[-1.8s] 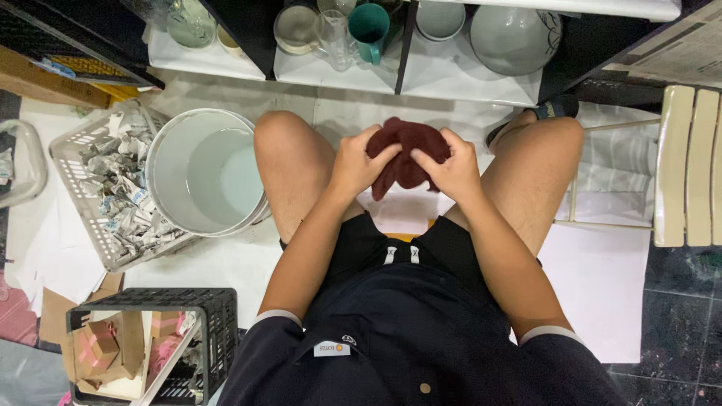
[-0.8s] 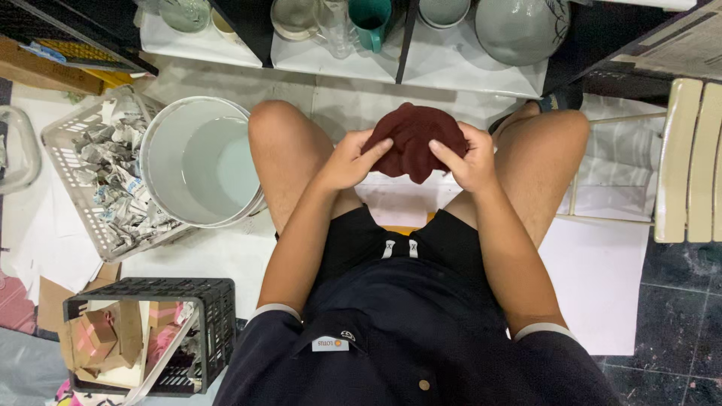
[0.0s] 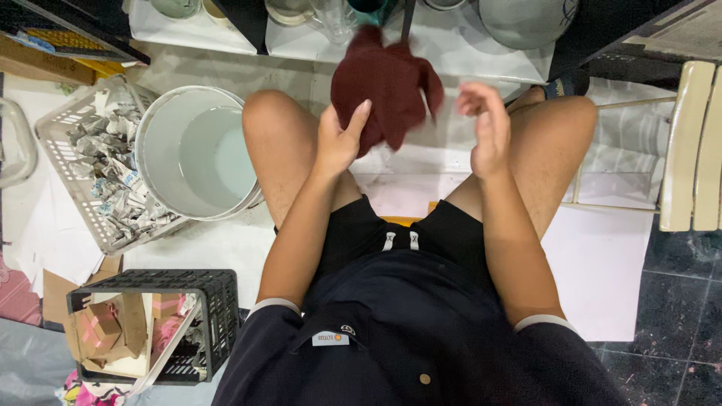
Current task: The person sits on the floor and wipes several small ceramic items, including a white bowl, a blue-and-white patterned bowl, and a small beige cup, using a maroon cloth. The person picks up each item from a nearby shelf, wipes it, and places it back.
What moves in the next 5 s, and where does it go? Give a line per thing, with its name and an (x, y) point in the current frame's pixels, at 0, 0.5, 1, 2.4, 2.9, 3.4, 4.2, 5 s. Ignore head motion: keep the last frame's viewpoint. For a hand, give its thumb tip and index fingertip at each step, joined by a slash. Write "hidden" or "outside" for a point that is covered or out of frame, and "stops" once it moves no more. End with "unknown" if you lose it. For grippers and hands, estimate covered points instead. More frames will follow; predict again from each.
maroon cloth: (384, 90) (412, 132) (416, 129) (420, 146) (408, 106) (406, 109) (420, 122) (403, 137)
left hand: (366, 104)/(369, 100) (406, 133)/(381, 132) (396, 133)/(393, 124) (389, 115)/(405, 119) (391, 110)/(390, 102) (385, 107)/(382, 107) (392, 119)/(392, 111) (386, 132)/(378, 105)
right hand: (481, 116)/(464, 88) (424, 132)/(427, 117) (438, 130)/(436, 117) (465, 110)/(461, 124) (434, 126)/(436, 101) (446, 118)/(453, 85) (425, 135)/(460, 91) (427, 108)/(420, 116)

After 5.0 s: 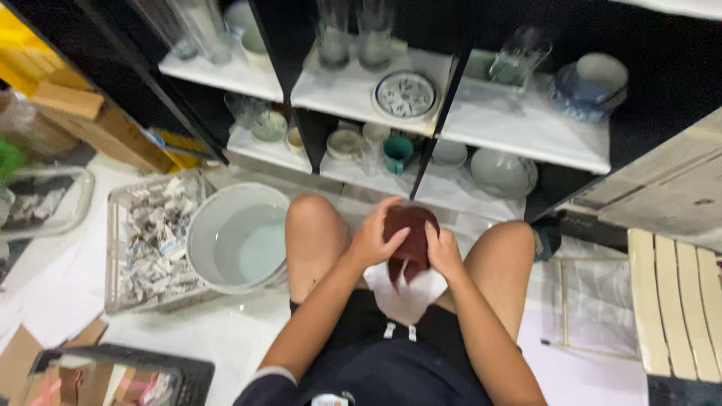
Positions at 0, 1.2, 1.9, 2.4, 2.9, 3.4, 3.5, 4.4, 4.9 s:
maroon cloth: (410, 238) (404, 244) (423, 233) (428, 230) (421, 232) (420, 233) (422, 235) (415, 237) (405, 221)
left hand: (399, 227)/(396, 208) (398, 215)/(390, 219) (407, 235)/(407, 225) (413, 239)/(409, 225) (407, 224)/(408, 222) (408, 234)/(407, 211) (403, 226)/(404, 209) (395, 228)/(395, 229) (392, 223)/(394, 212)
right hand: (429, 223)/(423, 229) (419, 232)/(426, 253) (428, 232)/(429, 231) (427, 239)/(437, 218) (428, 236)/(440, 217) (428, 235)/(429, 229) (433, 236)/(436, 230) (433, 231)/(445, 221) (414, 228)/(416, 219)

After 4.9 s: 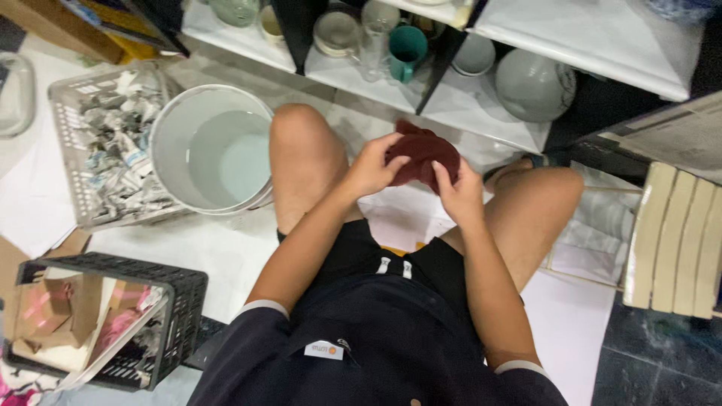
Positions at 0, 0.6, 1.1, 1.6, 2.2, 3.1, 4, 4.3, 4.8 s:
maroon cloth: (423, 155) (429, 154) (429, 165) (429, 146) (431, 168) (409, 163) (410, 151) (392, 165) (425, 169)
blue-and-white patterned bowl: hidden (426, 179) hidden hidden (421, 192) (411, 185) (443, 151) (497, 87) hidden
left hand: (408, 158)/(410, 143) (409, 150)/(407, 145) (416, 165)/(404, 154) (413, 157)/(420, 133) (414, 160)/(424, 151) (404, 150)/(412, 146) (405, 146)/(393, 149) (411, 153)/(399, 160) (429, 175)/(411, 178)
right hand: (434, 163)/(437, 152) (446, 161)/(441, 162) (433, 171)/(444, 158) (439, 168)/(444, 149) (446, 171)/(454, 146) (464, 163)/(480, 145) (470, 153)/(472, 151) (516, 96)/(521, 95) (478, 89)/(473, 90)

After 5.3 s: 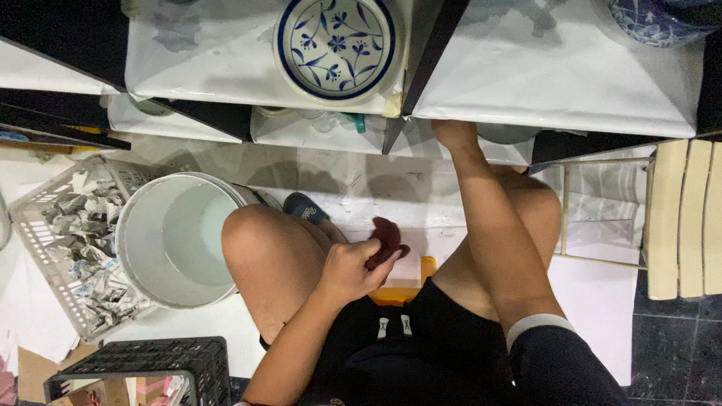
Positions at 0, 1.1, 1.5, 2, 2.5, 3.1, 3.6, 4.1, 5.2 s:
maroon cloth: (386, 241) (348, 255) (319, 256) (318, 258) (324, 261) (315, 268) (327, 259) (413, 215) (421, 190)
small cream bowl with brown base: (272, 112) (272, 112) (272, 112) (265, 105) (222, 191) (82, 272) (294, 209) (380, 247) (384, 241)
left hand: (397, 254)/(373, 264) (333, 237)/(348, 228) (303, 236)/(323, 235) (307, 240)/(323, 231) (319, 243)/(330, 232) (319, 257)/(332, 258) (350, 247)/(350, 241) (413, 164)/(399, 156) (394, 203)/(391, 170)
right hand: (433, 104)/(432, 97) (348, 185)/(347, 194) (295, 112)/(285, 125) (298, 111)/(297, 121) (281, 174)/(286, 182) (177, 202)/(183, 191) (354, 177)/(362, 181) (422, 208)/(406, 199) (433, 192)/(443, 169)

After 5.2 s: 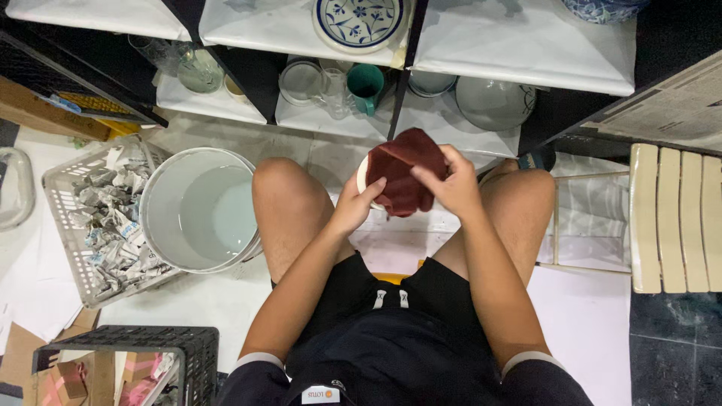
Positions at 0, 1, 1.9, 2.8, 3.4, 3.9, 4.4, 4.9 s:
maroon cloth: (406, 171) (396, 183) (426, 162) (404, 197) (424, 168) (366, 217) (369, 206) (387, 190)
small cream bowl with brown base: (368, 177) (372, 178) (409, 155) (387, 202) (380, 190) hidden hidden hidden
left hand: (383, 182)/(382, 158) (374, 203)/(372, 150) (371, 172)/(371, 173) (402, 244)/(392, 159) (389, 225)/(380, 154) (390, 224)/(387, 166) (414, 221)/(405, 168) (415, 222)/(411, 173)
right hand: (415, 171)/(424, 154) (394, 185)/(391, 173) (428, 158)/(426, 150) (394, 215)/(387, 177) (450, 157)/(433, 162) (412, 251)/(365, 197) (388, 192)/(383, 151) (398, 188)/(398, 150)

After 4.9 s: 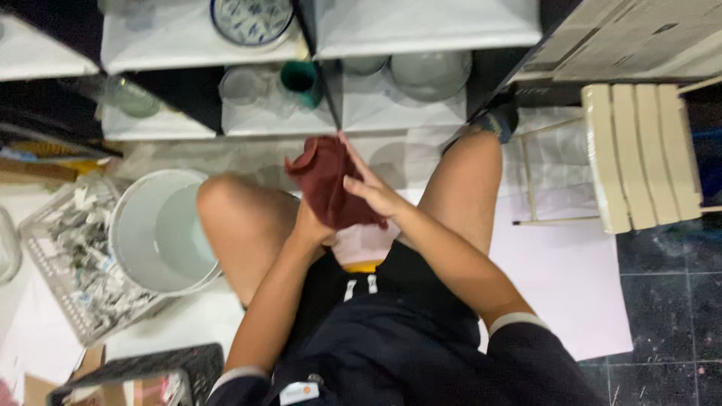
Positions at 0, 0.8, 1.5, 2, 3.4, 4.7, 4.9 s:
maroon cloth: (333, 183) (363, 161) (338, 173) (353, 182) (341, 167) (327, 173) (329, 164)
left hand: (367, 210)/(354, 162) (308, 172)/(297, 152) (317, 171)/(316, 165) (331, 177)/(329, 162) (330, 176)/(321, 158) (310, 168)/(303, 160) (321, 174)/(310, 160)
right hand: (342, 180)/(339, 140) (373, 165)/(385, 148) (369, 158)/(384, 121) (357, 172)/(373, 178) (354, 171)/(346, 155) (337, 180)/(348, 138) (346, 170)/(348, 144)

